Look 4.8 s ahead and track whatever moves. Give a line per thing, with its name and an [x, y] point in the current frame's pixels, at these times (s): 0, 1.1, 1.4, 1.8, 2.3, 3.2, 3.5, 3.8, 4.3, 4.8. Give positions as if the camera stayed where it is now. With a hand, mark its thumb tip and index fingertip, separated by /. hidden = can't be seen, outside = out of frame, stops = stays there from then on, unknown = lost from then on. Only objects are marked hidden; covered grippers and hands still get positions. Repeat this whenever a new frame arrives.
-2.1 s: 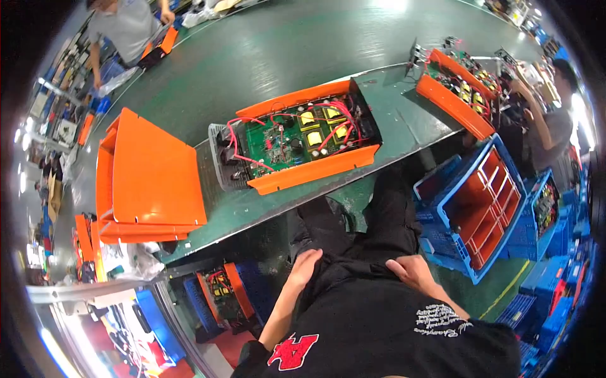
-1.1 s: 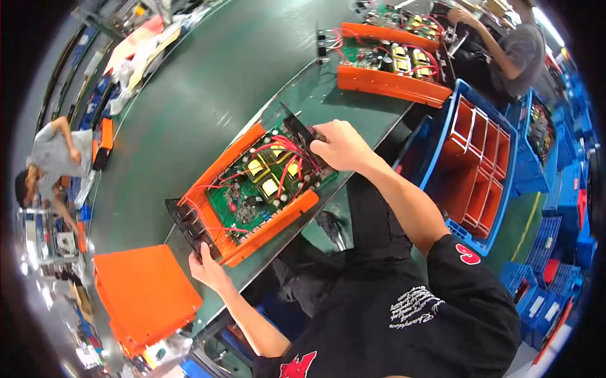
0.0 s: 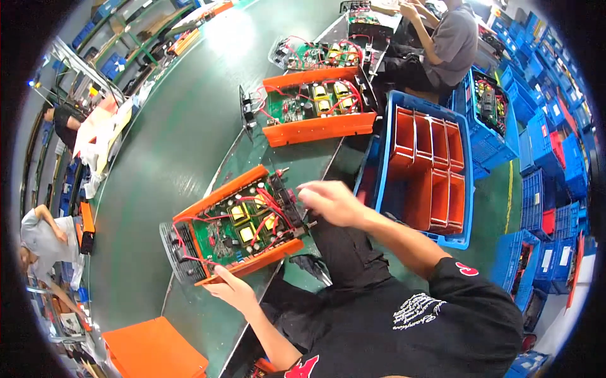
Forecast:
orange inverter unit with circuit board: [237, 227] [237, 196] stops
orange housing shell: [154, 350] [154, 350] [153, 357] [187, 317] [212, 312] [215, 304] [218, 299] [227, 310] [227, 313] [211, 292]
green circuit board with black end panels: [317, 54] [317, 54] [318, 56] [320, 61] [312, 65] [347, 48] [362, 56] [347, 77] [300, 148] [224, 284]
left hand: [220, 267]/[210, 274] [229, 251]/[201, 258] [146, 371]/[136, 377] [203, 314]/[196, 311] [244, 299]/[243, 303] [213, 344]/[217, 345] [197, 339]/[206, 339] [186, 341]/[194, 341] [187, 345]/[201, 348] [206, 339]/[217, 341]
right hand: [310, 190]/[305, 184] [380, 50]/[377, 56] [380, 43]/[378, 53] [384, 48]/[381, 59] [385, 51]/[381, 58] [400, 29]/[392, 23] [437, 52]/[428, 45] [460, 99]/[452, 94] [435, 104]/[426, 104] [415, 72]/[395, 68]

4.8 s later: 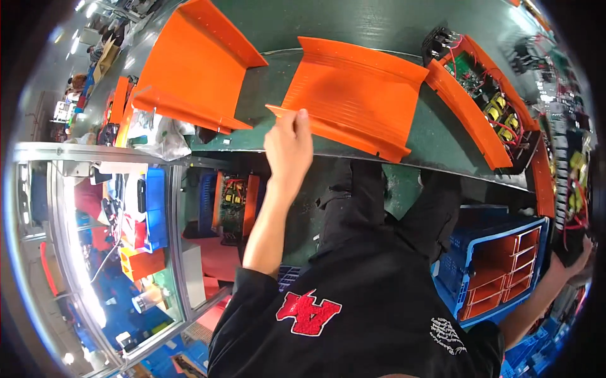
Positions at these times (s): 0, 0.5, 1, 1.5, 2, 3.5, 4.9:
orange housing shell: [352, 96] [343, 99] [332, 102] stops
green circuit board with black end panels: [571, 178] [486, 154] [449, 147] [446, 175] [448, 185] [439, 194] [441, 187]
left hand: [312, 112]/[310, 126] [361, 126]/[352, 132] [328, 64]/[376, 75] [375, 115]/[378, 106] [390, 116]/[384, 117] [397, 133]/[376, 106] [402, 160]/[361, 99]
right hand: [583, 240]/[582, 222] [539, 257]/[538, 223] [508, 231]/[497, 203] [489, 256]/[484, 233] [481, 267]/[482, 242] [481, 263]/[476, 242] [481, 263]/[479, 234]

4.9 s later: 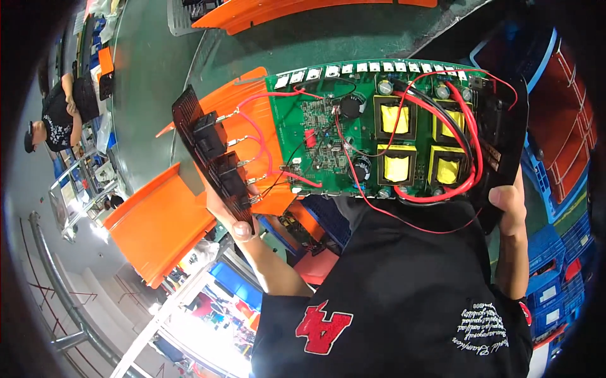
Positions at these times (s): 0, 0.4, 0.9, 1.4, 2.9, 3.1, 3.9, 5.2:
orange housing shell: [241, 142] [241, 142] [241, 142] [241, 142] [241, 142] [241, 142] [249, 131] [238, 141]
green circuit board with black end panels: [369, 130] [368, 128] [365, 134] [356, 139] [316, 130] [279, 150] [249, 145] [220, 155]
left hand: [244, 229]/[219, 157] [248, 226]/[217, 156] [253, 228]/[224, 157] [235, 220]/[222, 158] [200, 173]/[193, 165] [202, 191]/[196, 187] [209, 185]/[206, 181] [203, 185]/[208, 180]
right hand: [499, 193]/[486, 124] [501, 195]/[487, 125] [503, 191]/[490, 121] [493, 165]/[475, 115] [420, 141]/[413, 82] [351, 155]/[368, 98] [316, 144]/[349, 118] [310, 183]/[299, 156]

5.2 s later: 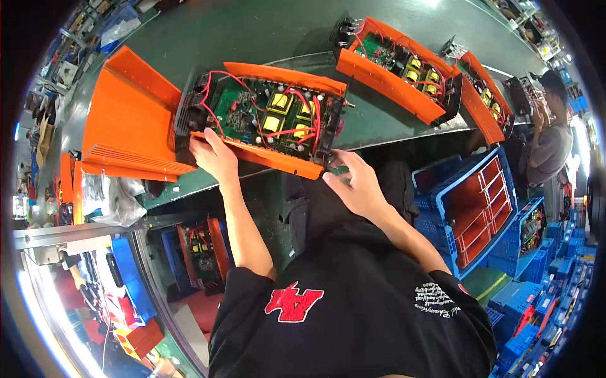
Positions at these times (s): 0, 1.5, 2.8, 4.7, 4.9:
orange housing shell: [273, 121] [338, 95] [331, 101] [321, 101] [320, 100]
green circuit board with black end panels: [267, 113] [279, 110] [302, 109] [315, 102] [314, 103]
left hand: [209, 129]/[203, 133] [211, 136]/[202, 140] [248, 131]/[234, 135] [277, 104]/[270, 111] [275, 104]/[266, 107]
right hand: [332, 176]/[335, 153] [334, 158]/[355, 126] [317, 145]/[306, 152] [467, 99]/[469, 102] [452, 99]/[444, 102]

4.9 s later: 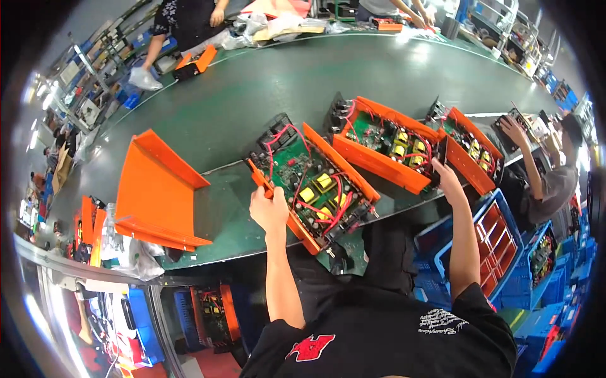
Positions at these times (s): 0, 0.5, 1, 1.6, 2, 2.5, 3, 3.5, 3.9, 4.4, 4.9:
orange inverter unit with circuit board: [388, 144] [382, 145] [375, 150] [382, 150] [383, 156] [381, 154] [384, 149] [383, 144] [380, 143] [391, 141] [398, 140]
orange housing shell: [314, 187] [311, 184] [309, 188] [318, 185] [312, 190] [313, 188] [313, 185] [315, 184] [314, 184] [320, 180] [327, 176]
green circuit board with black end panels: [312, 185] [310, 182] [308, 185] [316, 183] [311, 189] [312, 187] [313, 183] [316, 181] [316, 181] [321, 176] [327, 173]
left hand: [278, 187]/[271, 190] [274, 189]/[264, 185] [276, 190]/[266, 187] [280, 184]/[271, 178] [278, 191]/[269, 183] [278, 189]/[271, 181] [281, 185]/[275, 179] [282, 182]/[276, 177] [281, 180]/[271, 178] [270, 178]/[279, 186] [276, 174]/[282, 177]
right hand: [440, 160]/[433, 164] [409, 184]/[409, 188] [403, 189]/[411, 188] [410, 185]/[414, 185] [417, 194]/[417, 191] [414, 191]/[423, 195] [417, 185]/[421, 187] [419, 180]/[418, 183] [417, 177]/[414, 183] [421, 169]/[416, 187] [423, 168]/[416, 183]

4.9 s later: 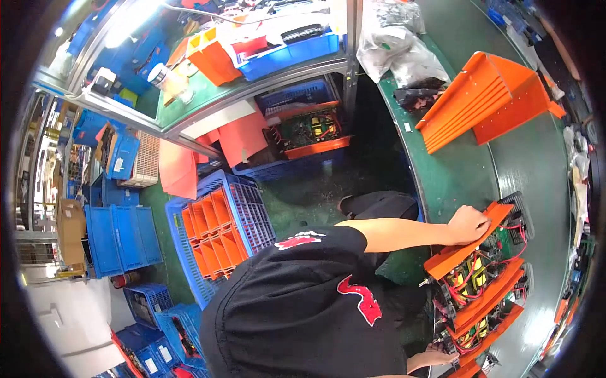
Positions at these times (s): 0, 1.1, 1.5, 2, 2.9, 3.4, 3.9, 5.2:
orange inverter unit with circuit board: [485, 326] [486, 323] [483, 319] [483, 323] [480, 304] stops
orange housing shell: [476, 267] [474, 267] [473, 264] [474, 268] [474, 254] [474, 254] [476, 249] [467, 241]
green circuit board with black end panels: [478, 266] [476, 267] [475, 263] [476, 266] [476, 251] [476, 251] [477, 247] [468, 239]
left hand: [489, 222]/[484, 225] [488, 221]/[479, 225] [487, 219]/[480, 223] [490, 221]/[482, 225] [379, 207]/[384, 219] [414, 222]/[404, 227] [435, 282]/[462, 259] [419, 266]/[441, 248]
right hand: [461, 353]/[448, 344] [460, 350]/[449, 341] [460, 353]/[447, 343] [458, 354]/[449, 346] [400, 311]/[392, 304] [417, 352]/[418, 348] [453, 345]/[455, 345] [447, 338]/[449, 351]

